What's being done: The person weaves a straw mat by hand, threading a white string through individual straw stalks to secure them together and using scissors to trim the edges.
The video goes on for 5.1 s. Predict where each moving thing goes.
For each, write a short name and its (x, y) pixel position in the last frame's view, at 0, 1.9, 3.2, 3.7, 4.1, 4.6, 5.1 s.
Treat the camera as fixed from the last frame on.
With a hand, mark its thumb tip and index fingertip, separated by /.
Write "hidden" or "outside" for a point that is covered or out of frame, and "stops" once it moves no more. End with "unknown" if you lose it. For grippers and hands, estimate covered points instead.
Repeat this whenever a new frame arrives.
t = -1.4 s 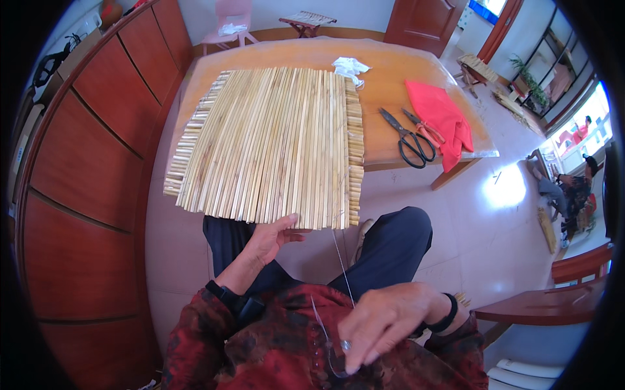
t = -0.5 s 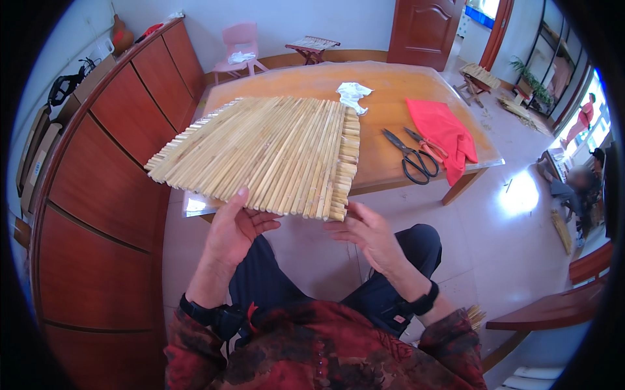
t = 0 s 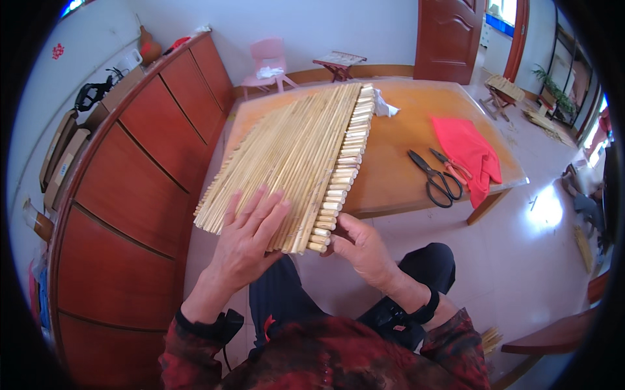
straw stalk mat: (288, 168) (288, 167) (279, 207) (279, 208) (278, 208) (284, 208) (289, 208)
left hand: (282, 240)/(287, 210) (279, 234)/(280, 210) (317, 266)/(318, 252) (319, 266)/(324, 248) (318, 264)/(324, 247) (297, 277)/(299, 260) (314, 290)/(317, 276)
right hand: (327, 238)/(316, 223) (324, 224)/(317, 203) (347, 265)/(348, 255) (342, 273)/(343, 267) (350, 273)/(345, 255) (357, 282)/(327, 258) (358, 280)/(329, 257)

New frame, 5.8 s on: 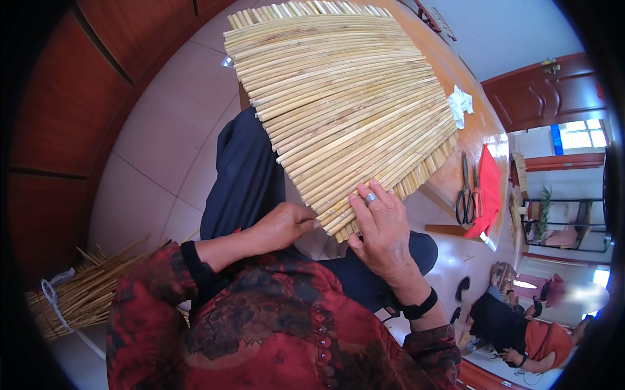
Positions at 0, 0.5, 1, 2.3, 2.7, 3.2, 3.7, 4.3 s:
straw stalk mat: (340, 107) (346, 107) (342, 102) (339, 102) (336, 104) (358, 93) (360, 97) (342, 102)
left hand: (318, 224)/(318, 223) (304, 222)/(311, 206) (318, 220)/(325, 213) (327, 218)/(333, 210) (326, 221)/(333, 213) (319, 218)/(327, 207) (309, 214)/(318, 200) (323, 220)/(328, 216)
right hand: (357, 233)/(354, 196) (355, 240)/(357, 208) (336, 225)/(340, 221) (343, 221)/(345, 217) (350, 228)/(353, 222) (335, 219)/(340, 214) (314, 220)/(326, 211) (345, 224)/(346, 219)

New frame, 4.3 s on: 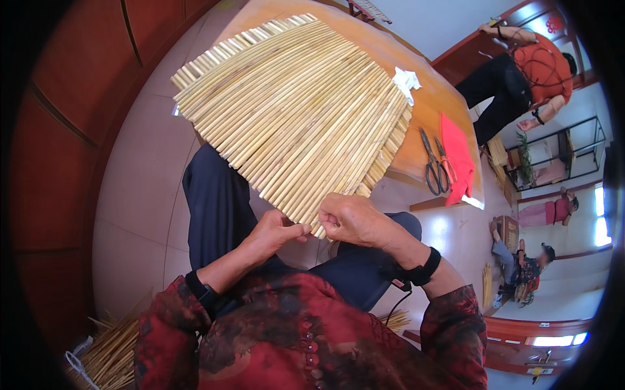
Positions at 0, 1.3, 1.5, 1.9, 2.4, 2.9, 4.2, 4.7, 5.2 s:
straw stalk mat: (295, 117) (307, 118) (309, 119) (311, 120) (305, 121) (303, 120) (320, 113) (321, 111) (318, 115)
thin white string: hidden (320, 221) hidden hidden hidden (340, 192) (348, 163) (352, 159) (352, 166)
left hand: (308, 227)/(312, 222) (296, 216)/(299, 205) (290, 217)/(292, 205) (287, 217)/(289, 206) (293, 216)/(295, 204) (293, 214)/(297, 207) (349, 164)/(351, 152) (351, 159)/(347, 154) (349, 158)/(353, 148)
right hand: (328, 224)/(328, 220) (338, 228)/(341, 222) (348, 227)/(348, 220) (349, 200)/(348, 196) (347, 197)/(349, 195) (356, 184)/(361, 183) (322, 215)/(308, 213) (336, 194)/(323, 194) (343, 193)/(329, 187)

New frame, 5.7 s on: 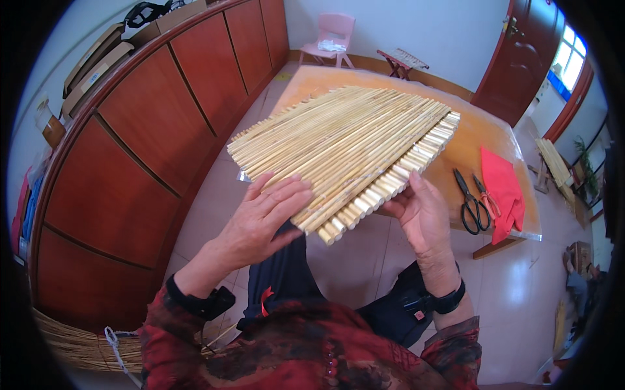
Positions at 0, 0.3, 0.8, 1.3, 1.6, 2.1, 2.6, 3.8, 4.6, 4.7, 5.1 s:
straw stalk mat: (342, 151) (354, 131) (398, 77) (382, 68) (378, 72) (374, 69) (383, 73) (368, 108) (325, 172) (325, 173) (320, 175)
thin white string: (338, 194) (320, 193) (346, 128) (338, 127) (343, 154) (332, 148) (327, 140) (320, 167) (349, 238) (342, 240) (337, 246)
left hand: (286, 222)/(310, 197) (306, 178)/(316, 158) (310, 128)/(313, 97) (300, 117)/(296, 90) (297, 121)/(294, 96) (291, 126)/(287, 98) (302, 126)/(301, 98) (301, 163)/(310, 135) (315, 248)/(325, 238) (316, 249)/(324, 240) (316, 250)/(319, 245)
right hand: (415, 174)/(398, 169) (414, 182)/(401, 162) (355, 144)/(341, 139) (367, 147)/(367, 135) (358, 105)/(344, 109) (345, 98)/(337, 104) (361, 113)/(354, 120) (355, 150)/(346, 152) (374, 281)/(371, 275) (371, 269)/(369, 261) (343, 263)/(345, 260)

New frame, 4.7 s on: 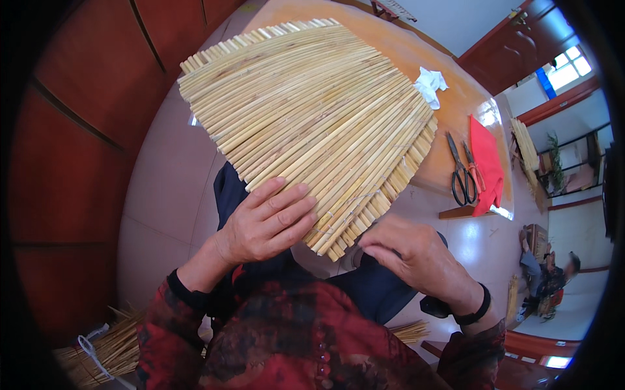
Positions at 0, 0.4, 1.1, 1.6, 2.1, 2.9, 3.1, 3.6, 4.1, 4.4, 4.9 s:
straw stalk mat: (312, 125) (302, 124) (295, 131) (296, 131) (300, 131) (309, 126) (317, 128) (314, 127) (315, 128) (315, 125) (310, 126)
thin white string: (334, 218) (322, 220) (331, 236) hidden hidden (354, 210) (353, 211) (351, 212) (349, 212) (337, 210) (345, 211)
left hand: (298, 226)/(309, 216) (295, 225)/(298, 217) (304, 225)/(306, 218) (310, 225)/(314, 218) (312, 223)/(317, 216) (293, 233)/(303, 221) (284, 241)/(283, 225) (323, 226)/(326, 205) (317, 223)/(321, 199) (309, 209)/(316, 194) (300, 217)/(313, 223)
right hand: (371, 257)/(368, 247) (330, 242)/(334, 239) (344, 254)/(345, 241) (344, 238)/(346, 233) (345, 238)/(348, 232) (379, 230)/(379, 222) (374, 210)/(372, 206) (362, 204)/(363, 201) (366, 206)/(365, 200) (360, 204)/(361, 198) (366, 198)/(365, 193)

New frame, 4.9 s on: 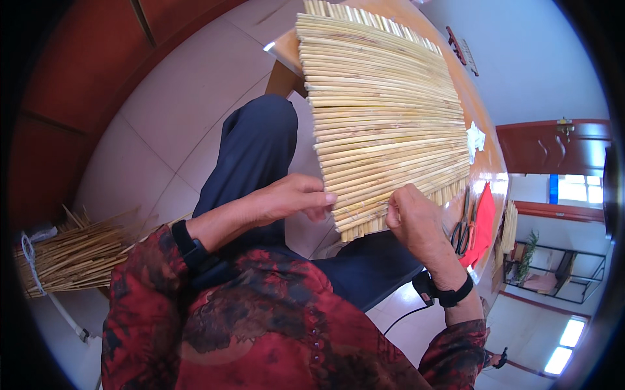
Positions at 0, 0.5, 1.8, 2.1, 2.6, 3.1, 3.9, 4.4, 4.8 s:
straw stalk mat: (383, 119) (439, 99) (410, 108) (393, 108) (380, 115) (378, 116) (386, 117) stops
thin white string: (371, 211) hidden (381, 194) (369, 204) (360, 206) (355, 207) hidden hidden hidden
left hand: (333, 199)/(337, 208) (429, 138)/(433, 158) (347, 187)/(351, 187) (320, 193)/(327, 192) (302, 199)/(313, 195) (300, 202)/(307, 200) (347, 239)/(366, 212) (362, 243)/(362, 224) (365, 240)/(364, 221)
right hand: (394, 208)/(398, 204) (467, 188)/(471, 187) (427, 188)/(435, 186) (406, 202)/(413, 198) (396, 207)/(402, 203) (386, 216)/(391, 208) (376, 229)/(383, 227) (366, 227)/(374, 224) (365, 233)/(369, 232)

